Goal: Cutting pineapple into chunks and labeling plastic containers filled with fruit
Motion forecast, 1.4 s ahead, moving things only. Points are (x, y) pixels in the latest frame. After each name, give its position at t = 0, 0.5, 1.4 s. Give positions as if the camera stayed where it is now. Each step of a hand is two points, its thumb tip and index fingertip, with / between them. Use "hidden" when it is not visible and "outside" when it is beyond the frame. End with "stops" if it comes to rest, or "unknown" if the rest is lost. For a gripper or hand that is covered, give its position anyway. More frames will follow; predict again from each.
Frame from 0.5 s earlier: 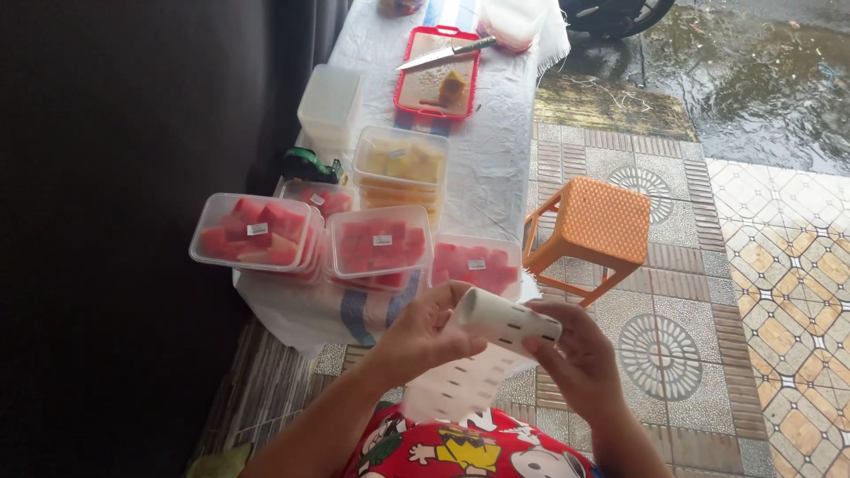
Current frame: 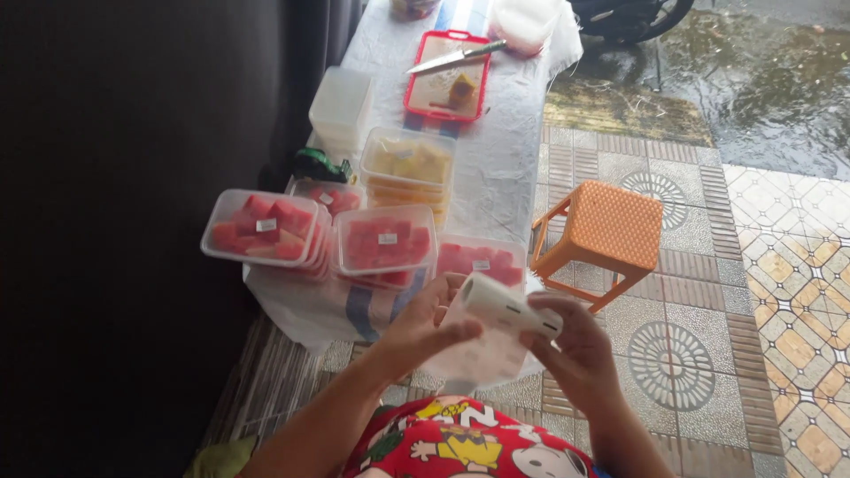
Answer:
white roll of label stickers: (509, 309) (506, 313) (371, 152)
left hand: (479, 328)/(481, 297) (472, 314)/(472, 278) (233, 257)/(232, 242)
right hand: (525, 341)/(532, 307) (522, 339)/(527, 310) (380, 170)/(387, 139)

